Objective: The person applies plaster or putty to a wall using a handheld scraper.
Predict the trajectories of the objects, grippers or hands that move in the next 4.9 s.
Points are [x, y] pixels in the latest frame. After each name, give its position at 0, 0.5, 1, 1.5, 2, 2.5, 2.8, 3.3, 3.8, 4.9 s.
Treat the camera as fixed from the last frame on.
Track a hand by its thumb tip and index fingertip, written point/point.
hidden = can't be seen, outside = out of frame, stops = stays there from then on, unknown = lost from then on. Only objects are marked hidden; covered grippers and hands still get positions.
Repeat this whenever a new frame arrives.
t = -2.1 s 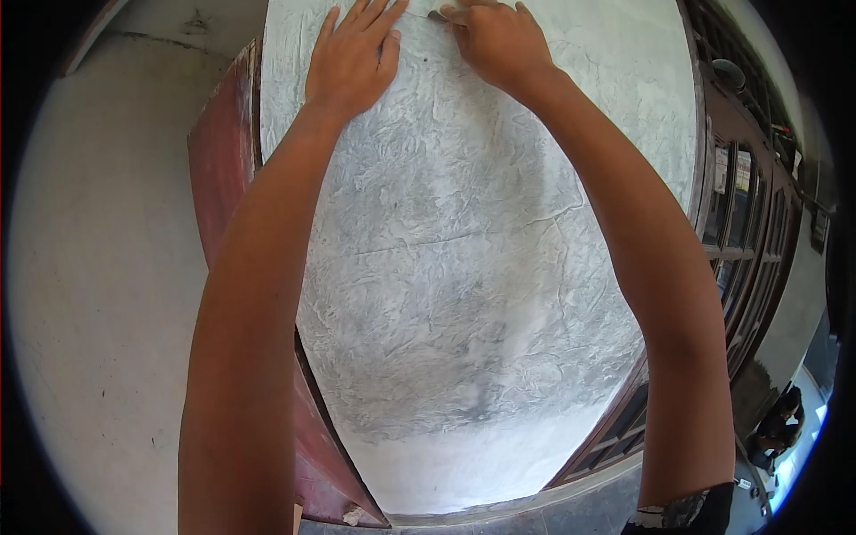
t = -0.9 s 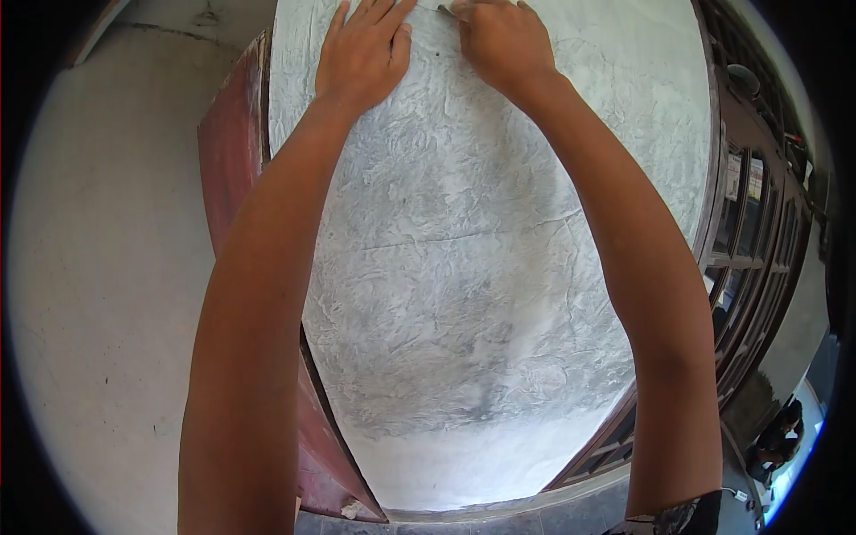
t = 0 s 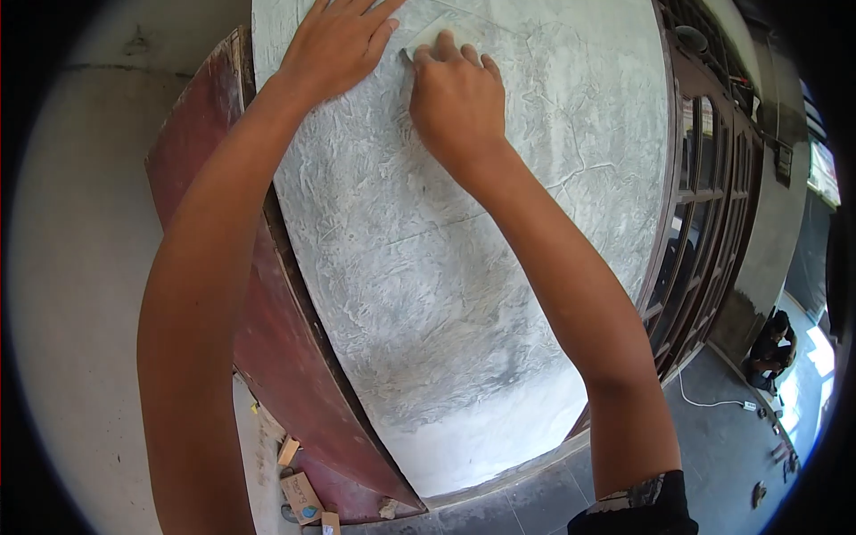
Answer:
small folded sheet of sandpaper: [432, 44] [459, 21] [470, 18] [422, 37] outside [452, 5] outside [457, 20] [452, 31] [451, 39]
right hand: [427, 73]/[425, 57] [440, 48]/[443, 45] [455, 32]/[460, 34] [415, 59]/[418, 57] [457, 2]/outside [456, 12]/[451, 4] outside [462, 53]/[455, 42] [463, 61]/[452, 46] [462, 67]/[452, 51]

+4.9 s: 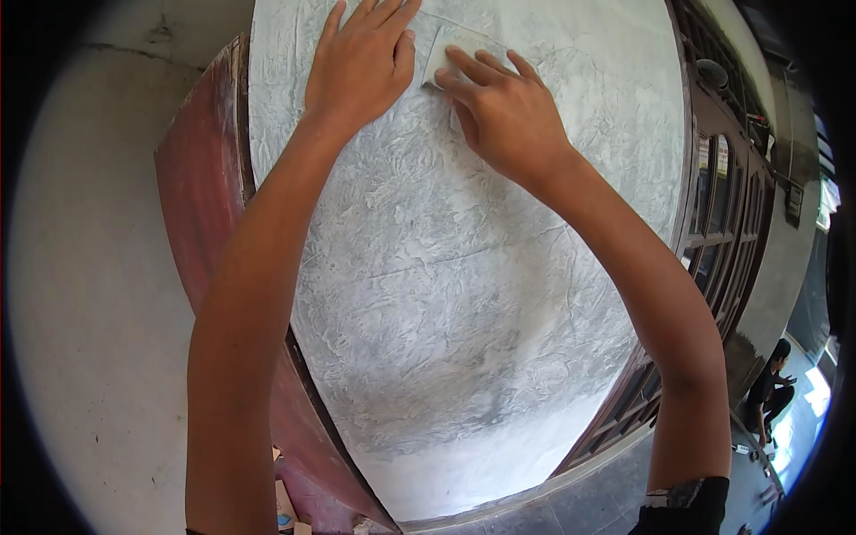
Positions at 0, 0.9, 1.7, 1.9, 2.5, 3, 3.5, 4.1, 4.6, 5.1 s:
small folded sheet of sandpaper: [455, 60] [468, 9] [450, 27] [463, 10] [437, 85] [453, 43] [464, 14] [469, 28] [464, 12] [445, 83]
right hand: [464, 92]/[455, 74] [481, 32]/[476, 24] [459, 61]/[446, 49] [474, 33]/[467, 27] [446, 122]/[426, 105] [461, 74]/[443, 56] [480, 41]/[468, 26] [482, 60]/[463, 47] [478, 33]/[472, 29] [457, 119]/[443, 104]

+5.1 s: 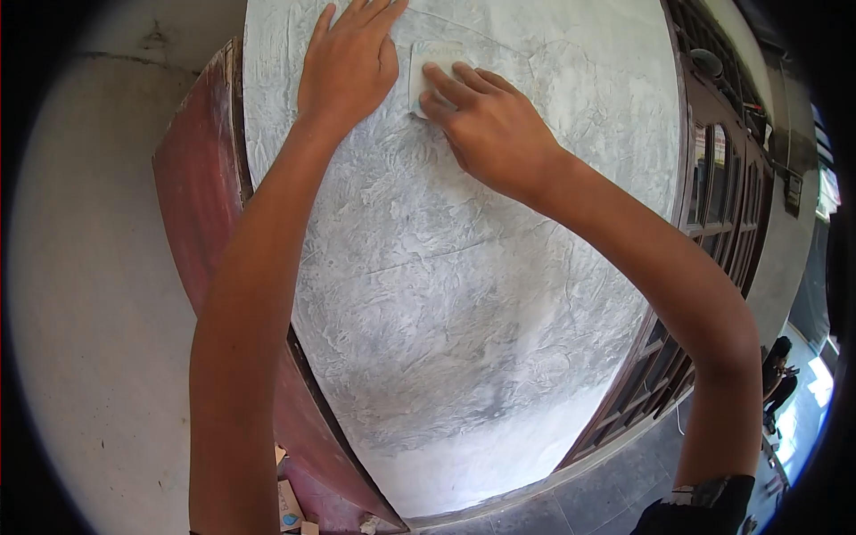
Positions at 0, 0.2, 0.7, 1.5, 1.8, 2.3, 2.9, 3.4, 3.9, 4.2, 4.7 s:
small folded sheet of sandpaper: [436, 79] [473, 2] [433, 76] [468, 80] [468, 17] [503, 81] [500, 56] [497, 36] [515, 78] [515, 81] [507, 52]
left hand: [375, 33]/[393, 2] [377, 32]/[395, 0] [377, 33]/[393, 1] [388, 36]/[393, 3] [455, 36]/outside [505, 92]/[506, 61] [509, 15]/outside [503, 59]/[488, 29] [521, 92]/[518, 57] [517, 93]/[519, 60] [505, 60]/[505, 29]
right hand: [449, 114]/[435, 100] [485, 13]/[476, 9] [449, 104]/[435, 95] [479, 119]/[461, 100] [487, 28]/[460, 3] [542, 64]/[537, 23] [545, 64]/[540, 28] [543, 66]/[535, 31] [549, 66]/[542, 32] [548, 72]/[543, 34] [538, 73]/[547, 34]

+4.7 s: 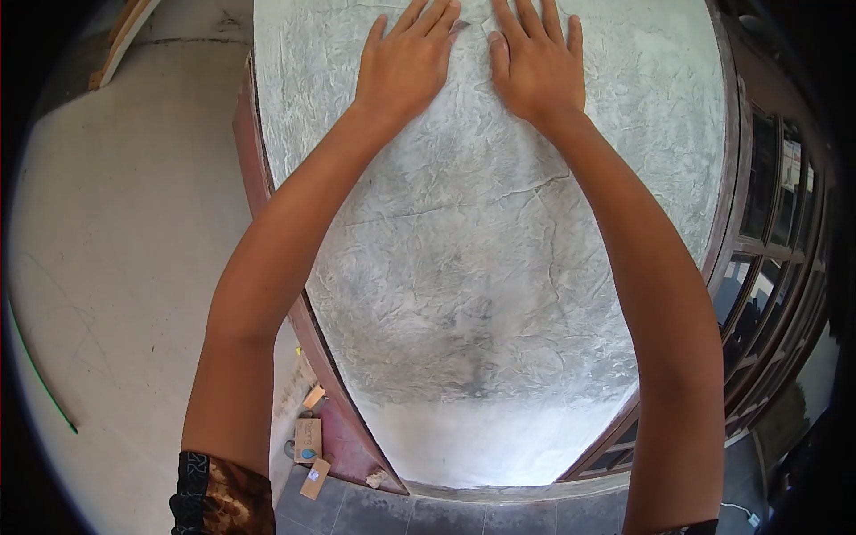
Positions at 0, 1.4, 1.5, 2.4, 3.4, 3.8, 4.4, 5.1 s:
small folded sheet of sandpaper: [455, 23] [461, 37] [460, 51] hidden [465, 71] [468, 41] outside [464, 26]
left hand: [451, 31]/[451, 1] [460, 55]/[462, 26] [460, 61]/[464, 33] outside [463, 75]/[475, 42] [471, 51]/[471, 20] [466, 9]/outside [470, 37]/[465, 8]

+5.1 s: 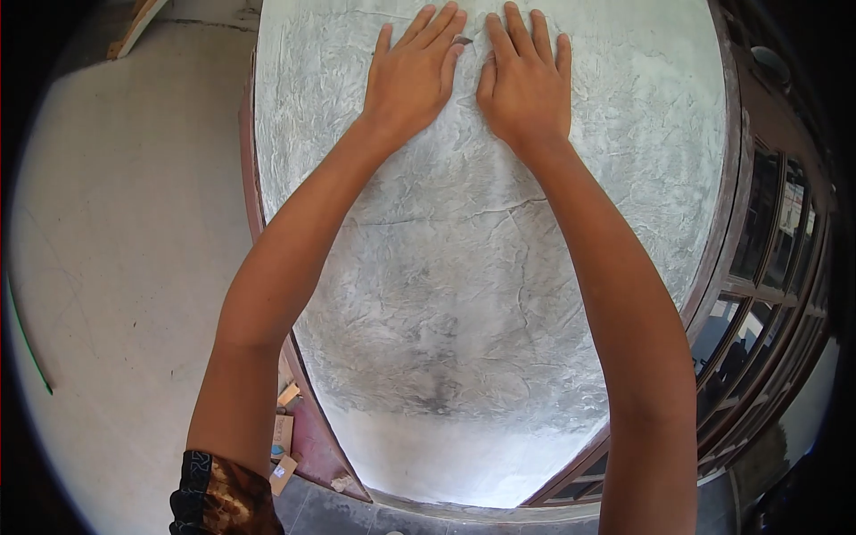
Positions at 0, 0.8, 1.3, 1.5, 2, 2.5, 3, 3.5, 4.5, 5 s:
small folded sheet of sandpaper: [456, 39] [443, 41] [459, 7] [445, 66] [453, 12] [453, 32] [453, 53] [452, 34] [449, 40] [450, 52]
left hand: [460, 50]/[460, 21] [440, 59]/[446, 31] [454, 10]/outside [456, 87]/[462, 55] [444, 16]/outside outside [452, 55]/[454, 27] [449, 44]/[454, 18] [445, 50]/[447, 23] [451, 55]/[454, 29]

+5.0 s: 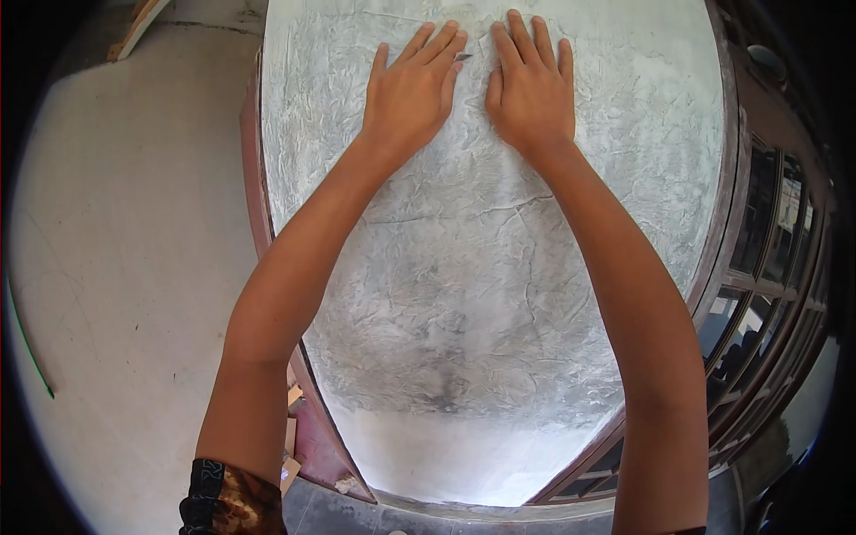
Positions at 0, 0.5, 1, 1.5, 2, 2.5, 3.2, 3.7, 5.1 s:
small folded sheet of sandpaper: [457, 53] outside [456, 13] [461, 72] [452, 65] [469, 14] [474, 16] [469, 17] [467, 0]
left hand: [459, 56]/[461, 31] [443, 5]/outside [450, 31]/[447, 12] [465, 77]/[470, 49] [447, 75]/[453, 46] [460, 19]/[463, 1] [471, 25]/[471, 5] [464, 28]/[466, 11] [459, 19]/outside

